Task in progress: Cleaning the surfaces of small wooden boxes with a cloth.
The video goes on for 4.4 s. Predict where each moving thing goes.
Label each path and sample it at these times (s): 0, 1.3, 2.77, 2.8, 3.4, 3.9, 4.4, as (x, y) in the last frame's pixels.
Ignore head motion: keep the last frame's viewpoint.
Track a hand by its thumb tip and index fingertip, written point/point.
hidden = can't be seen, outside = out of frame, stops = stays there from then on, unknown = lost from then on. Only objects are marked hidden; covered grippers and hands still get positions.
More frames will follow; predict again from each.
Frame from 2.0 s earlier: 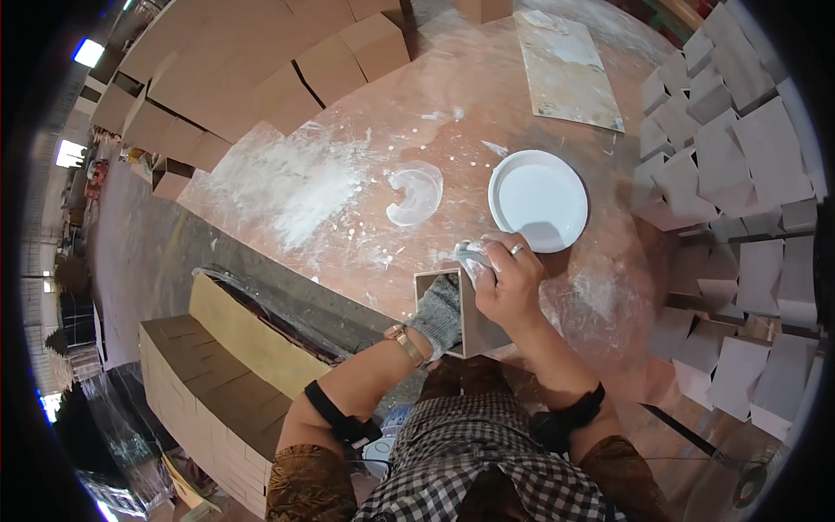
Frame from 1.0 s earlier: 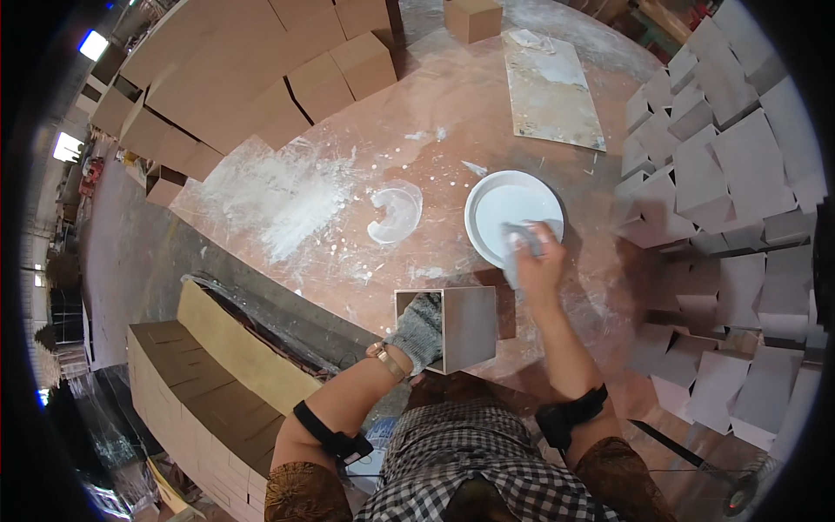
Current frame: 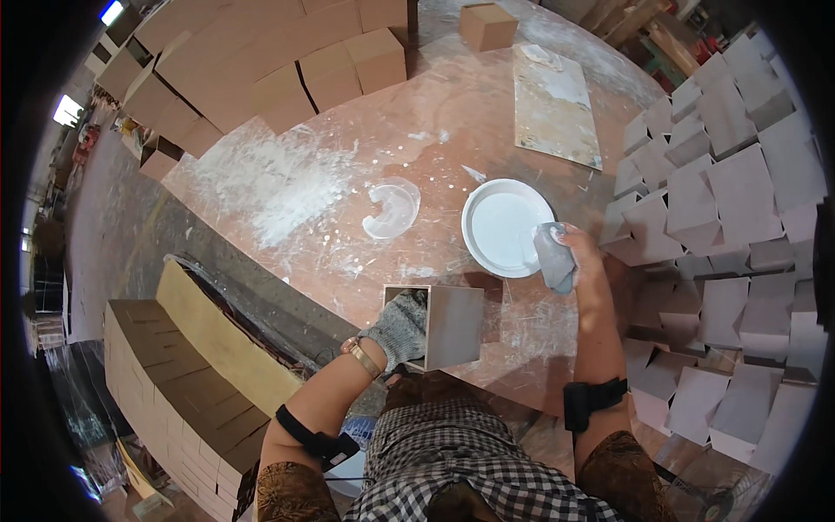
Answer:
gray-white cloth: (553, 256) (454, 357) (403, 369) (404, 375) (440, 297) (460, 282) (462, 286)
right hand: (553, 234)/(547, 226) (468, 367)/(455, 360) (427, 363)/(415, 357) (422, 391)/(408, 385) (455, 309)/(444, 301) (474, 294)/(467, 284) (475, 296)/(469, 289)

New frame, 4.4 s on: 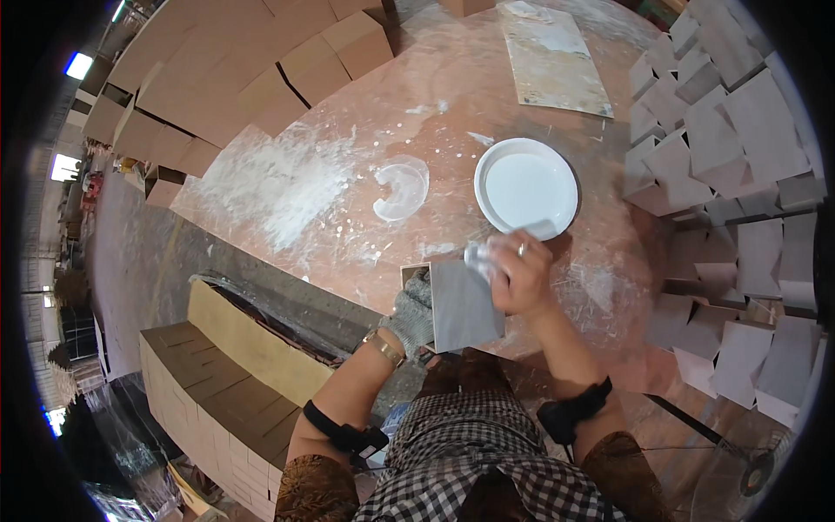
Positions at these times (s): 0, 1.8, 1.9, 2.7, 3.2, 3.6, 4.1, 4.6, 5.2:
small open wooden box: (455, 303) (467, 297) (462, 296) (509, 285) (502, 286) (500, 283) (440, 285) (439, 308) (457, 308)
gray-white cloth: (479, 260) (448, 368) (462, 314) (540, 313) (531, 275) (545, 373) (547, 375) (532, 345) (472, 365)
left hand: (463, 305)/(465, 280) (478, 303)/(476, 271) (472, 309)/(473, 297) (504, 297)/(500, 285) (506, 295)/(503, 274) (501, 297)/(496, 273) (427, 316)/(431, 295) (426, 335)/(429, 308) (459, 323)/(464, 291)
right hand: (494, 268)/(487, 261) (470, 369)/(456, 362) (488, 331)/(470, 320) (552, 328)/(543, 316) (546, 289)/(536, 275) (550, 382)/(546, 366) (550, 370)/(554, 356) (532, 344)/(538, 325) (481, 375)/(469, 370)

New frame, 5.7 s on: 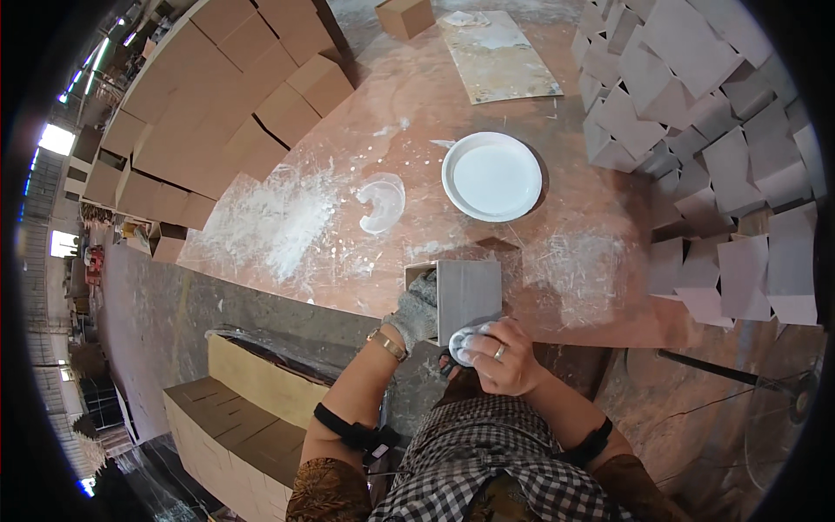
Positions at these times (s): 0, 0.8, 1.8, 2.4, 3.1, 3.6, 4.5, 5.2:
gray-white cloth: (467, 345) (431, 253) (476, 259) (538, 354) (529, 332) (483, 281) (480, 271) (504, 185)
right hand: (478, 353)/(468, 349) (455, 264)/(440, 258) (492, 267)/(485, 260) (541, 356)/(540, 345) (541, 314)/(532, 300) (492, 294)/(488, 273) (498, 283)/(483, 267) (509, 185)/(503, 174)

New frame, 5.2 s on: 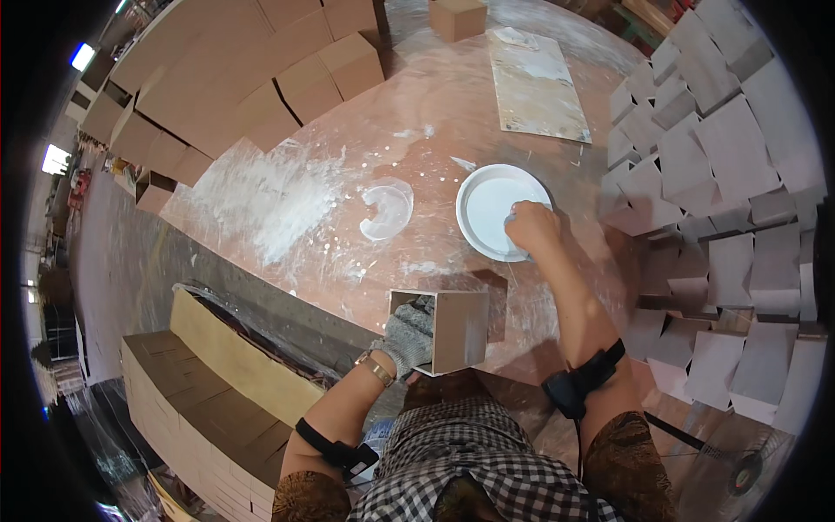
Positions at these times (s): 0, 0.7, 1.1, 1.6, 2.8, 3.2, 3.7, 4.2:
small open wooden box: (442, 330) (443, 329) (441, 326) (442, 326) (438, 331) (437, 336) (442, 330) (465, 320)
gray-white cloth: (513, 222) (533, 267) (468, 318) (492, 295) (440, 288) (420, 285) (444, 296) (476, 276)
left hand: (448, 336)/(442, 313) (451, 334)/(445, 312) (447, 336)/(444, 311) (446, 338)/(444, 308) (449, 328)/(452, 311) (451, 322)/(454, 312) (464, 320)/(465, 305) (481, 320)/(477, 306)
right hand: (519, 223)/(514, 210) (532, 261)/(528, 244) (483, 333)/(473, 321) (502, 302)/(493, 291) (459, 306)/(447, 297) (441, 303)/(427, 289) (466, 319)/(452, 303) (490, 294)/(482, 283)

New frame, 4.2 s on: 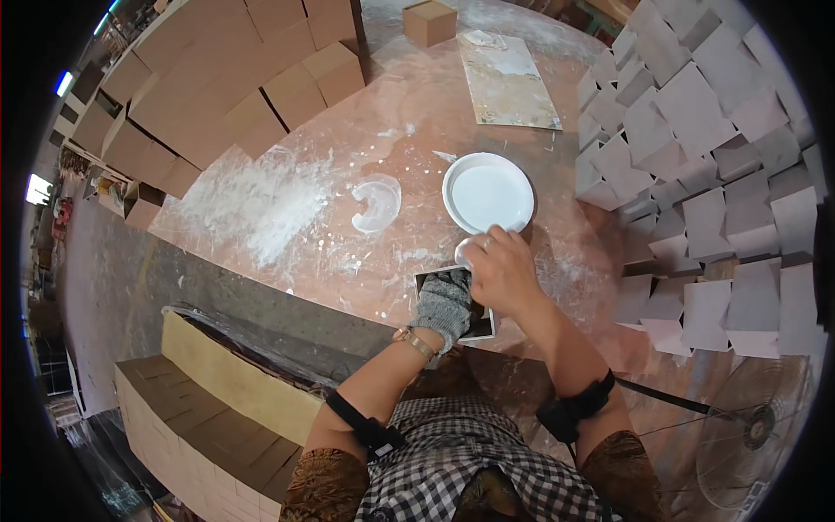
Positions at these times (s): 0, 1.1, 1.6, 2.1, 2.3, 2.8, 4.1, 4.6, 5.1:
small open wooden box: (458, 303) (439, 311) (446, 323) (456, 329) (455, 327) (461, 338) (444, 334) (446, 341) (448, 327)
gray-white cloth: (466, 252) (487, 274) (454, 271) (490, 286) (459, 328) (495, 307) (459, 351) (484, 297) (434, 372)
left hand: (474, 301)/(468, 289) (449, 321)/(443, 289) (450, 330)/(452, 306) (466, 347)/(474, 320) (470, 339)/(476, 327) (482, 339)/(485, 309) (461, 334)/(469, 313) (459, 335)/(467, 312) (463, 342)/(470, 323)
right hand: (480, 268)/(472, 257) (486, 251)/(484, 241) (456, 267)/(451, 249) (497, 286)/(492, 273) (469, 336)/(457, 320) (492, 306)/(479, 289) (465, 352)/(454, 339) (484, 297)/(471, 285) (442, 376)/(423, 361)

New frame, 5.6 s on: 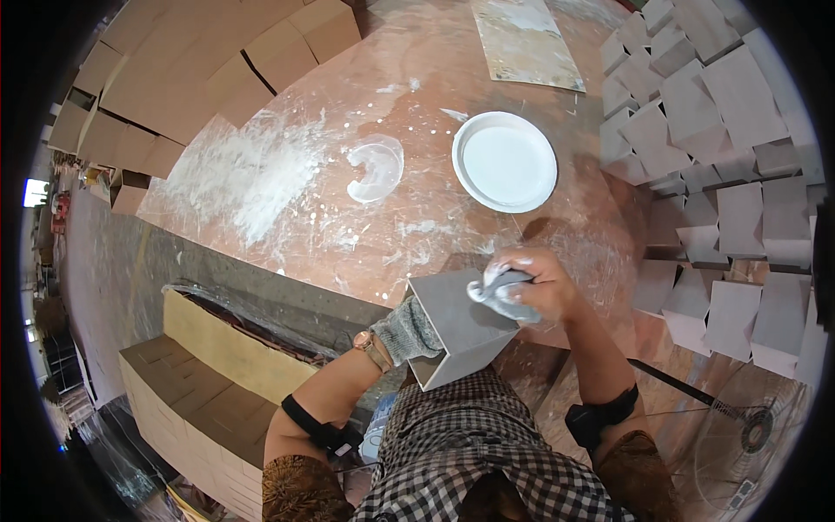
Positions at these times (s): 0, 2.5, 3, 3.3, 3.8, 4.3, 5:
small open wooden box: (459, 326) (463, 333) (459, 325) (460, 320) (463, 296) (444, 273) (449, 269)
gray-white cloth: (504, 294) (434, 279) (527, 410) (562, 369) (556, 343) (548, 336) (509, 277)
left hand: (478, 323)/(491, 292) (457, 314)/(470, 295) (464, 325)/(480, 298) (461, 320)/(478, 294) (465, 298)/(468, 268) (448, 294)/(452, 261) (456, 294)/(458, 261)
right hand: (508, 298)/(493, 279) (438, 283)/(427, 258) (531, 433)/(517, 420) (600, 355)/(582, 338) (587, 320)/(576, 304) (566, 316)/(560, 299) (512, 264)/(512, 251)

